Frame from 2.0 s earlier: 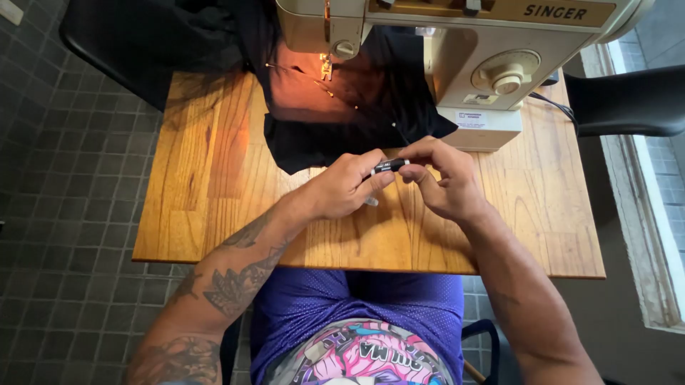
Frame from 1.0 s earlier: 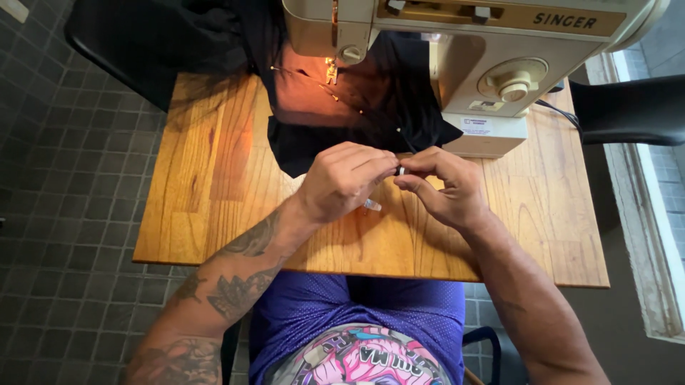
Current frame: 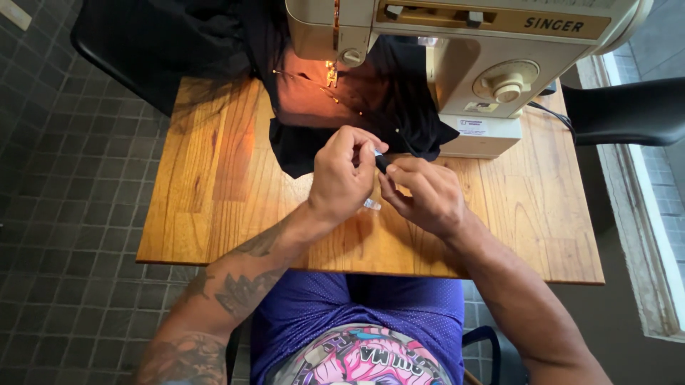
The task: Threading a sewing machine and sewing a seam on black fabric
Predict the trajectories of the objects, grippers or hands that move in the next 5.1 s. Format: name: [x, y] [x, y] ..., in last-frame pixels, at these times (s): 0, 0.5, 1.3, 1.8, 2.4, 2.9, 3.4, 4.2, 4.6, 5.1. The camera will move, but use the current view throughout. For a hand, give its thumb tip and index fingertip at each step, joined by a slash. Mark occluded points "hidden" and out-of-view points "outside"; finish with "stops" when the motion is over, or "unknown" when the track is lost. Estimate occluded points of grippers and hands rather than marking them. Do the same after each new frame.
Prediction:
black thread spool: [382, 163] [379, 170] [392, 160] [392, 173] [397, 177] [392, 166] [390, 169] [394, 160] [396, 157] [436, 138]
small plastic spool label: [377, 154] [368, 165] [388, 153] [395, 165] [396, 167] [391, 159] [393, 168] hidden hidden [320, 125]
left hand: [367, 141]/[370, 149] [375, 153]/[373, 160] [387, 158]/[391, 138] [390, 165]/[397, 145] [393, 166]/[397, 150] [391, 163]/[390, 146] [399, 172]/[402, 160] [396, 166]/[388, 151] [393, 160]/[384, 142] [318, 122]/[310, 112]
right hand: [387, 172]/[388, 172] [384, 180]/[389, 174] [395, 172]/[405, 162] [398, 169]/[401, 157] [402, 171]/[405, 173] [400, 175]/[401, 167] [397, 171]/[399, 163] [401, 171]/[403, 172] [399, 167]/[409, 157] [446, 141]/[436, 127]

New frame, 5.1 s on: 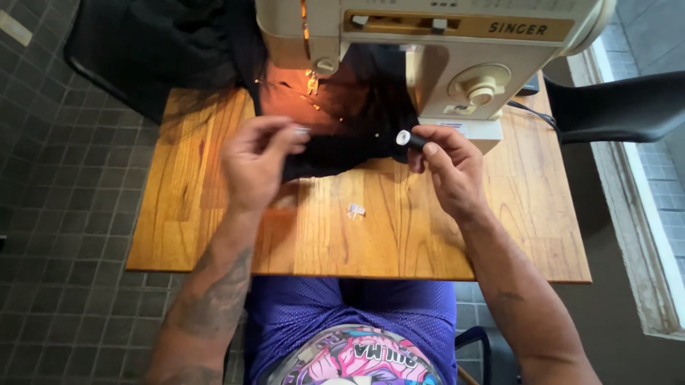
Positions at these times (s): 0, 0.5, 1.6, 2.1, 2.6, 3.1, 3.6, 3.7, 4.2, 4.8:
black thread spool: [415, 141] [415, 155] outside outside outside outside outside outside outside outside
small plastic spool label: [301, 130] hidden [219, 191] stops
left hand: [299, 128]/[291, 118] [306, 162]/[290, 147] outside outside outside outside outside outside outside outside
right hand: [426, 145]/[416, 131] [442, 137]/[427, 139] outside outside outside outside outside outside outside outside

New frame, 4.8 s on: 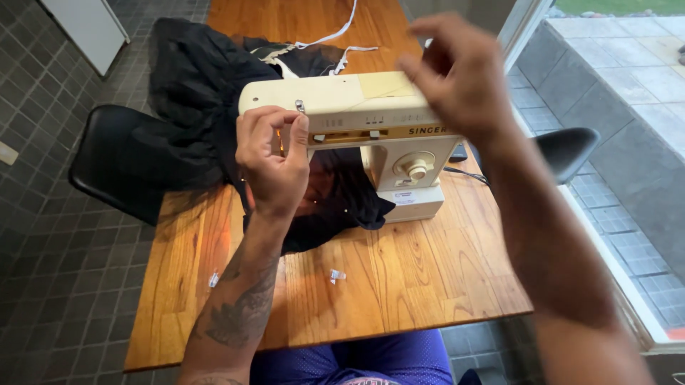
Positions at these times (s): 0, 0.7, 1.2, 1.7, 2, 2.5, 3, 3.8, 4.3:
black thread spool: [433, 47] [425, 63] stops
left hand: [300, 116]/[298, 121] [262, 199]/[267, 181] [286, 203]/[286, 183] [304, 177]/[305, 164] [355, 143]/[366, 161] [282, 99]/[291, 101] [272, 113]/[269, 104] [297, 153]/[294, 144] [316, 176]/[315, 171]
right hand: [399, 68]/[403, 44] [313, 276]/[304, 269] [340, 210]/[340, 189] [321, 182]/[316, 187] [303, 205]/[303, 216] [316, 132]/[321, 119] [307, 93]/[311, 99] [314, 99]/[316, 97] [323, 176]/[319, 170]

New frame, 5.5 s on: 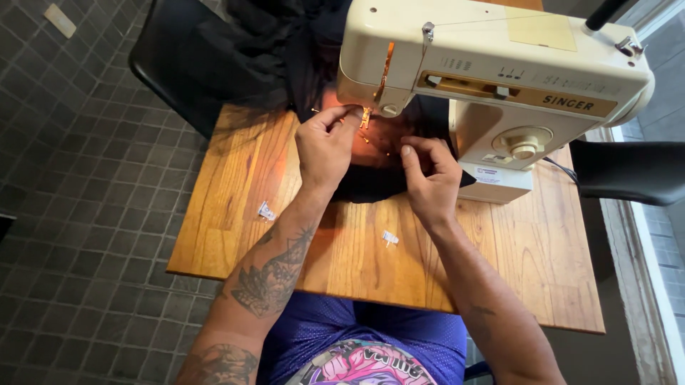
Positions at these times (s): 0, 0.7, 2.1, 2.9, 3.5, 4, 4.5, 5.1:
left hand: [361, 114]/[361, 111] [312, 100]/[314, 102] [340, 97]/[343, 101] [356, 94]/[358, 92] [413, 87]/[418, 86] [399, 59]/[398, 46] [380, 27]/[382, 21] [401, 54]/[399, 40]
right hand: [407, 146]/[405, 141] [532, 139]/[530, 131] [648, 101]/[615, 66] [641, 84]/[612, 84] [415, 126]/[447, 42] [404, 77]/[407, 73] [410, 74]/[411, 75] [410, 72]/[411, 72]

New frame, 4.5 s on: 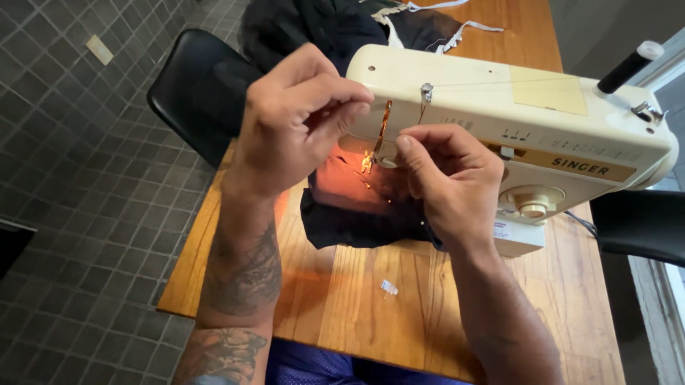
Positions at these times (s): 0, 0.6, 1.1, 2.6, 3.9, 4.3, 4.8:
left hand: [367, 97]/[369, 92] [392, 120]/[388, 109] [394, 110]/[389, 109] [383, 109]/[378, 89] [385, 105]/[380, 88] [384, 105]/[378, 89] [386, 98]/[378, 99]
right hand: [403, 138]/[404, 138] [403, 134]/[404, 134] [400, 125]/[398, 123] [406, 114]/[404, 109] [411, 113]/[405, 114] [401, 109]/[393, 110] [390, 110]/[390, 104]

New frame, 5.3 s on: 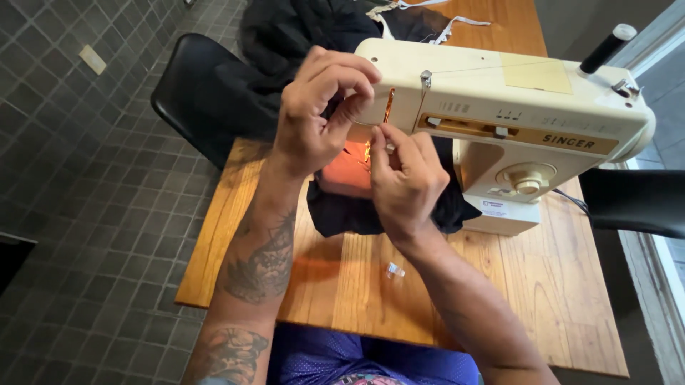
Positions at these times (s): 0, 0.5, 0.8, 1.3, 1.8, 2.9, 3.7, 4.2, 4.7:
left hand: [372, 90]/[368, 98] [355, 125]/[357, 130] [352, 143]/[353, 150] [360, 158]/[363, 159] [366, 161]/[374, 152] [369, 160]/[372, 159] [360, 197]/[356, 194] [357, 171]/[357, 160] [358, 159]/[355, 151]
right hand: [378, 127]/[384, 124] [371, 160]/[371, 158] [375, 184]/[376, 180] [383, 179]/[386, 177] [385, 178]/[388, 177] [386, 194]/[388, 190] [372, 197]/[357, 184] [367, 178]/[371, 178] [365, 167]/[374, 170]

